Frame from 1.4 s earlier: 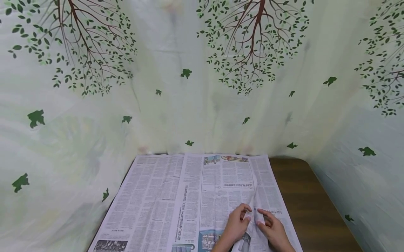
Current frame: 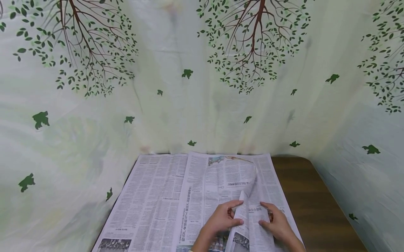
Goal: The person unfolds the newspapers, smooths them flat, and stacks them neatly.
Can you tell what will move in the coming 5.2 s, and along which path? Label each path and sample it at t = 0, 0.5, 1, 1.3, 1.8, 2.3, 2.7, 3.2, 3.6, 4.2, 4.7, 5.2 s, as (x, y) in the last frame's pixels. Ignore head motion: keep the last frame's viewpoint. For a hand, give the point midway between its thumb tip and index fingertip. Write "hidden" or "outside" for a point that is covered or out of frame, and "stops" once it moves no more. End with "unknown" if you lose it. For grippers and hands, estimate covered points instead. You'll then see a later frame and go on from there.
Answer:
printed newspaper sheet: (235, 199) (234, 199) (234, 199) (232, 199) (228, 199) (223, 199) (219, 198) (213, 198) (210, 198) (205, 197) (202, 198) (202, 199)
left hand: (237, 212) (229, 208) (221, 202) (215, 198) (199, 196) (181, 193) (171, 191) (160, 193) (152, 192) (140, 194) (134, 197) (132, 200)
right hand: (254, 212) (256, 211) (256, 211) (256, 212) (258, 211) (259, 210) (263, 208) (266, 209) (269, 210) (274, 210) stops

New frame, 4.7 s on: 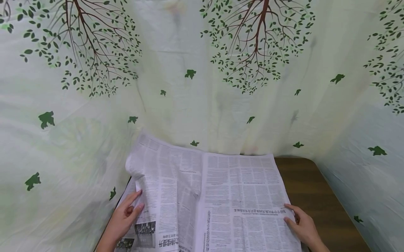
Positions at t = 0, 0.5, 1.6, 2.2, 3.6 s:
left hand: (137, 197) (135, 199) (128, 211) (122, 218) unknown

